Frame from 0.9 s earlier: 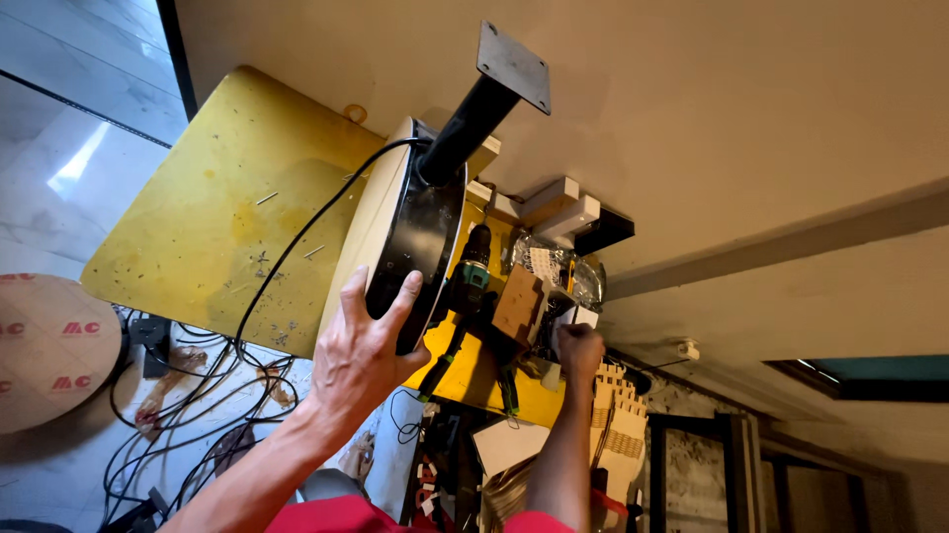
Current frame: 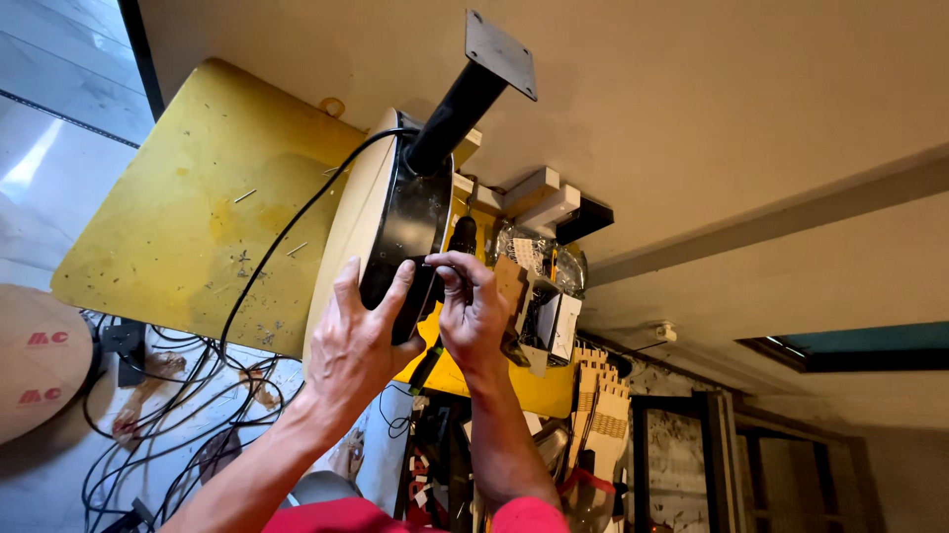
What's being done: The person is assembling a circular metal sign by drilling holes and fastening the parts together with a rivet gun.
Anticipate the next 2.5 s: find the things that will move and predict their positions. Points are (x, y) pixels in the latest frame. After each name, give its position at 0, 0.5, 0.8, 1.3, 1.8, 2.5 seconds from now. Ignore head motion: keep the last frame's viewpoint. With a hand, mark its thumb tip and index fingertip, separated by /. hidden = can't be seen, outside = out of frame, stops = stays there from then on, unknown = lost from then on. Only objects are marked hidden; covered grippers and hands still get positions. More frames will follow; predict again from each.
rivet gun with black and green handles: (434, 355) (434, 355) (434, 355) (434, 355) (471, 333) (464, 364)
right hand: (445, 265)/(448, 253) (439, 264)/(436, 249) (423, 269)/(420, 253) (472, 312)/(466, 305) (434, 328)/(489, 335) (469, 386)/(480, 367)

